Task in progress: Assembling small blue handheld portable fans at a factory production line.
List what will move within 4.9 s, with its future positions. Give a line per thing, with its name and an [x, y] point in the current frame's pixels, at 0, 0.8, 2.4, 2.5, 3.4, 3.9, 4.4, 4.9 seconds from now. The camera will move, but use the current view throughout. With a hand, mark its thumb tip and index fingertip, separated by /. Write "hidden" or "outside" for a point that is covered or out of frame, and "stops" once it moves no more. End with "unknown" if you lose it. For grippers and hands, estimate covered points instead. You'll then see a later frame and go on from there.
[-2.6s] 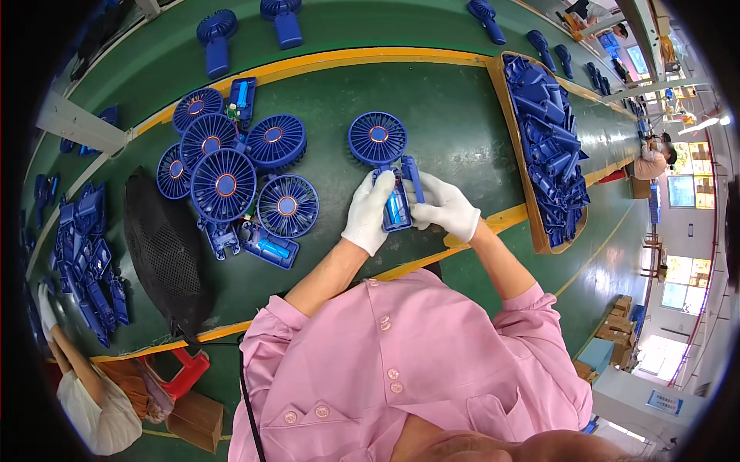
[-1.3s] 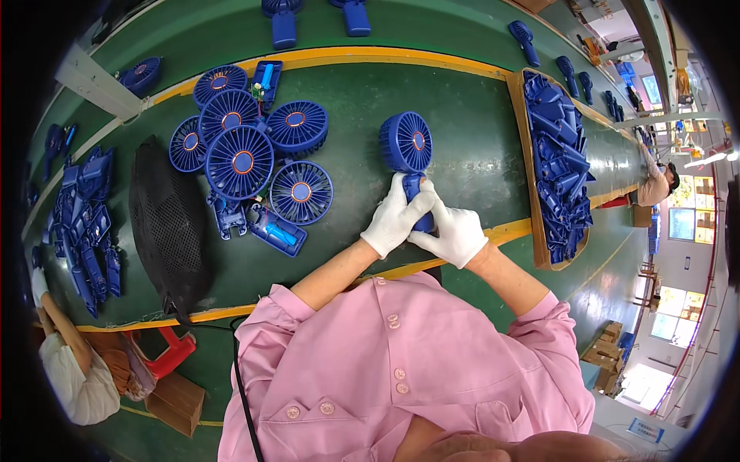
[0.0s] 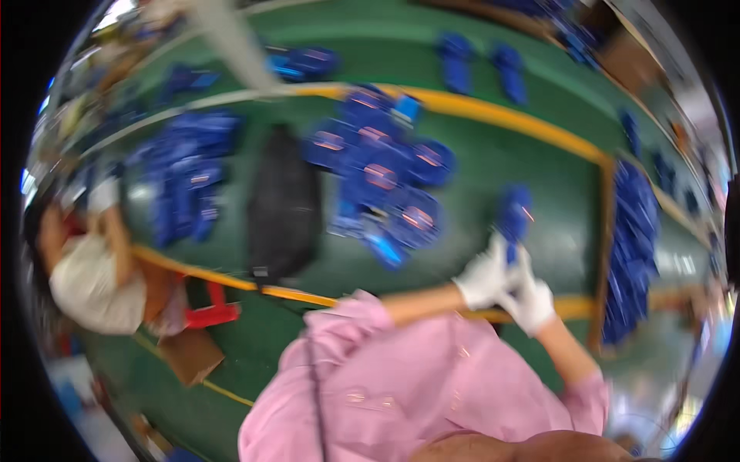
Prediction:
blue handheld fan: [513, 226] [511, 213] [477, 203] [479, 203] [485, 213] [489, 213] [499, 219] [506, 220]
left hand: [522, 271]/[502, 242] [514, 232]/[513, 221] [493, 227]/[504, 218] [489, 224]/[503, 217] [499, 237]/[505, 226] [503, 233]/[507, 225] [499, 215]/[509, 229] [501, 233]/[513, 238]
right hand: [495, 297]/[512, 267] [499, 270]/[518, 233] [478, 265]/[491, 238] [479, 270]/[490, 241] [479, 265]/[492, 258] [479, 255]/[489, 250] [521, 248]/[490, 262] [525, 256]/[495, 260]

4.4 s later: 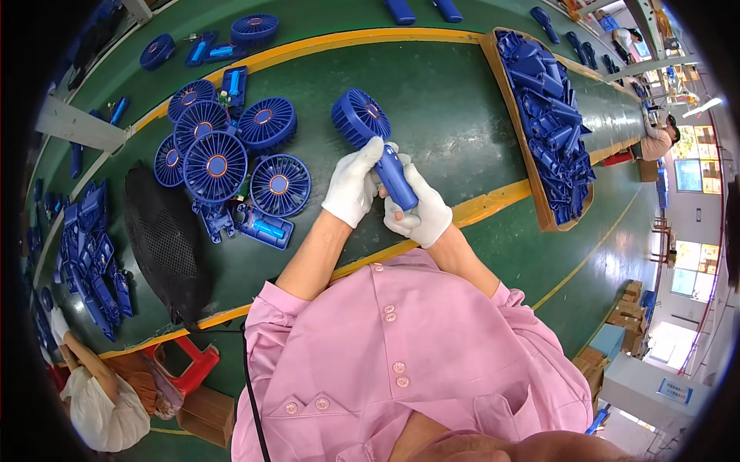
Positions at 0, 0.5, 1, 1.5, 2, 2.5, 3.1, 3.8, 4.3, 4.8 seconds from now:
blue handheld fan: [375, 143] [379, 141] [372, 142] [375, 139] [378, 143] [374, 136] [367, 146] [373, 152] [376, 160] [379, 159]
blue plastic handle cover: [395, 180] [404, 182] [388, 179] [398, 174] [403, 179] [397, 162] [396, 164] [419, 148] [488, 150] [488, 150]
left hand: [370, 139]/[393, 148] [375, 157]/[396, 156] [383, 161]/[394, 155] [370, 145]/[398, 143] [374, 146]/[399, 143] [371, 143]/[397, 143] [365, 140]/[397, 148] [365, 135]/[390, 140] [367, 155]/[398, 163] [376, 162]/[403, 171]
right hand: [413, 162]/[385, 191] [417, 169]/[389, 187] [379, 196]/[399, 160] [393, 181]/[396, 176] [417, 159]/[402, 169] [384, 178]/[398, 147] [385, 181]/[398, 149] [408, 161]/[428, 131] [402, 176]/[401, 171] [399, 176]/[398, 173]

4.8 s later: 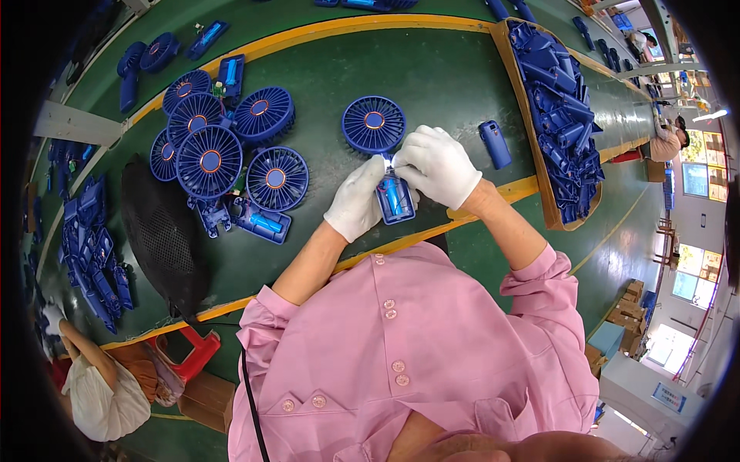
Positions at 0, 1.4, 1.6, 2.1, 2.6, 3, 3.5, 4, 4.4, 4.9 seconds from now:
blue handheld fan: [382, 151] [388, 154] [388, 154] [383, 141] [379, 140] [375, 138] [369, 133] [366, 133] [373, 135] [380, 139]
blue plastic handle cover: [495, 144] [491, 140] [455, 144] [432, 157] [431, 156] [410, 169] [418, 155] [385, 168] [393, 171] [395, 181]
left hand: [378, 154]/[406, 164] [387, 163]/[395, 160] [389, 161]/[396, 161] [390, 151]/[396, 149] [385, 150]/[393, 146] [382, 148]/[390, 144] [373, 140]/[388, 139] [344, 134]/[398, 136] [358, 133]/[400, 139] [397, 145]/[401, 135]
right hand: [402, 170]/[401, 166] [484, 154]/[501, 136] [454, 164]/[460, 139] [410, 210]/[413, 186] [430, 163]/[457, 131] [416, 176]/[410, 147] [414, 186]/[429, 137] [385, 193]/[392, 137] [399, 203]/[398, 142] [396, 200]/[410, 141]

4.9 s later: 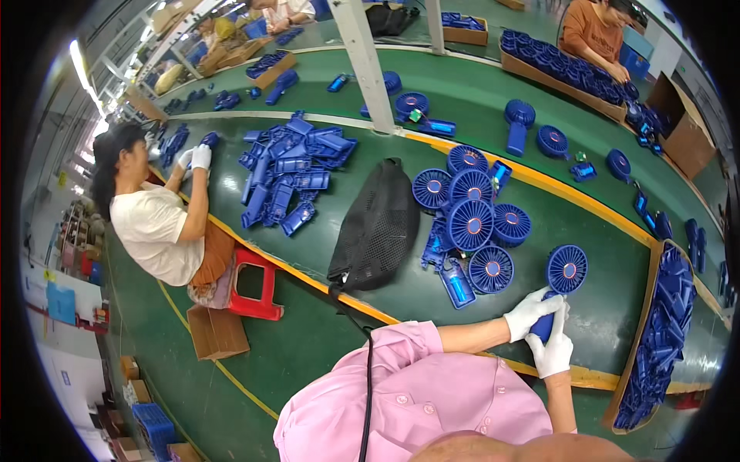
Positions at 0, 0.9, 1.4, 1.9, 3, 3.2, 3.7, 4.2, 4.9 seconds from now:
blue handheld fan: [557, 289] [552, 286] [557, 284] [547, 148] [549, 126] stops
blue plastic handle cover: [543, 322] [543, 317] [548, 313] [557, 170] [544, 144] stops
blue fan with open handle: [553, 141] [553, 141] [553, 141] [553, 141] [553, 141] [553, 141] [588, 182] [518, 184] [518, 184]
blue fan with open handle: [619, 164] [619, 164] [619, 164] [619, 164] [646, 175] [638, 170] [601, 203] [548, 207] [548, 207]
blue fan with open handle: [663, 225] [663, 225] [663, 225] [663, 225] [663, 225] [663, 225] [663, 225] [663, 225] [699, 182]
left hand: [560, 300]/[565, 294] [556, 308]/[560, 295] [556, 307]/[560, 289] [557, 292]/[561, 271] [536, 308]/[550, 289] [539, 310]/[551, 290] [536, 302]/[548, 286] [535, 296]/[546, 263] [538, 294]/[551, 269]
right hand: [531, 337]/[566, 302] [536, 313]/[535, 317] [538, 317]/[536, 317] [556, 183]/[561, 162] [637, 183]/[651, 179] [618, 189]/[633, 172] [575, 224]/[575, 196] [660, 213]/[662, 209] [683, 212]/[686, 211]

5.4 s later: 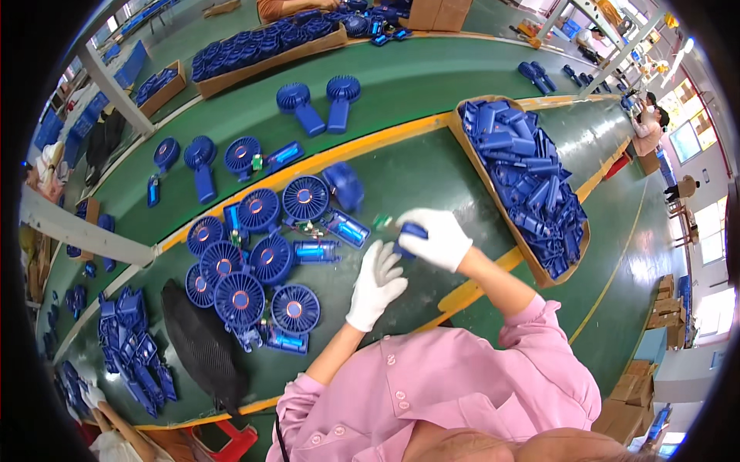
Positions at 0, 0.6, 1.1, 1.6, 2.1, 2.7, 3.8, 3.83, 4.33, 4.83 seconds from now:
blue fan with open handle: [347, 189] [353, 237] [405, 204] [431, 210] [409, 232] [411, 250] [394, 261] [395, 261] [402, 266] [401, 263]
left hand: [402, 282]/[379, 242] [386, 282]/[387, 255] [399, 286]/[389, 254] [391, 287]/[405, 256] [380, 272]/[390, 263] [413, 287]/[416, 274] [397, 269]/[408, 279] [397, 269]/[409, 279] [397, 269]/[414, 282] [395, 268]/[412, 284]
right hand: [404, 236]/[401, 221] [356, 237]/[361, 195] [407, 192]/[395, 181] [428, 210]/[414, 186] [418, 242]/[405, 203] [420, 241]/[413, 224] [423, 303]/[409, 290] [424, 304]/[410, 291] [414, 284]/[406, 275] [416, 288]/[405, 279]

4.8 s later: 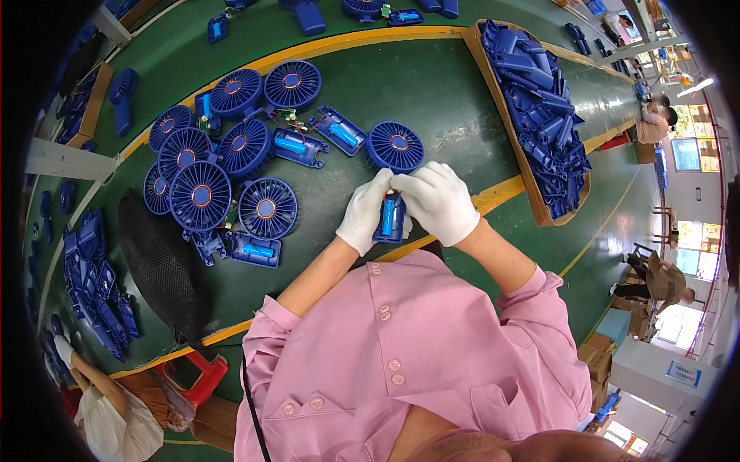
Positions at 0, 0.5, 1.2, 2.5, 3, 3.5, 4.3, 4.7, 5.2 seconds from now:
blue fan with open handle: [394, 163] [395, 163] [399, 165] [389, 160] [388, 160] [389, 160] [388, 158] [377, 158] [381, 159]
left hand: [385, 169]/[402, 192] [385, 167]/[404, 193] [415, 213]/[413, 197] [392, 177]/[401, 178] [394, 177]/[403, 178] [391, 176]/[401, 179] [388, 176]/[398, 176] stops
right hand: [409, 196]/[397, 183] [410, 190]/[404, 179] [413, 201]/[400, 185] [428, 199]/[414, 185] [421, 202]/[406, 183] [422, 203]/[409, 188] [409, 232]/[396, 221] [473, 150]/[462, 138] [549, 120]/[543, 115]

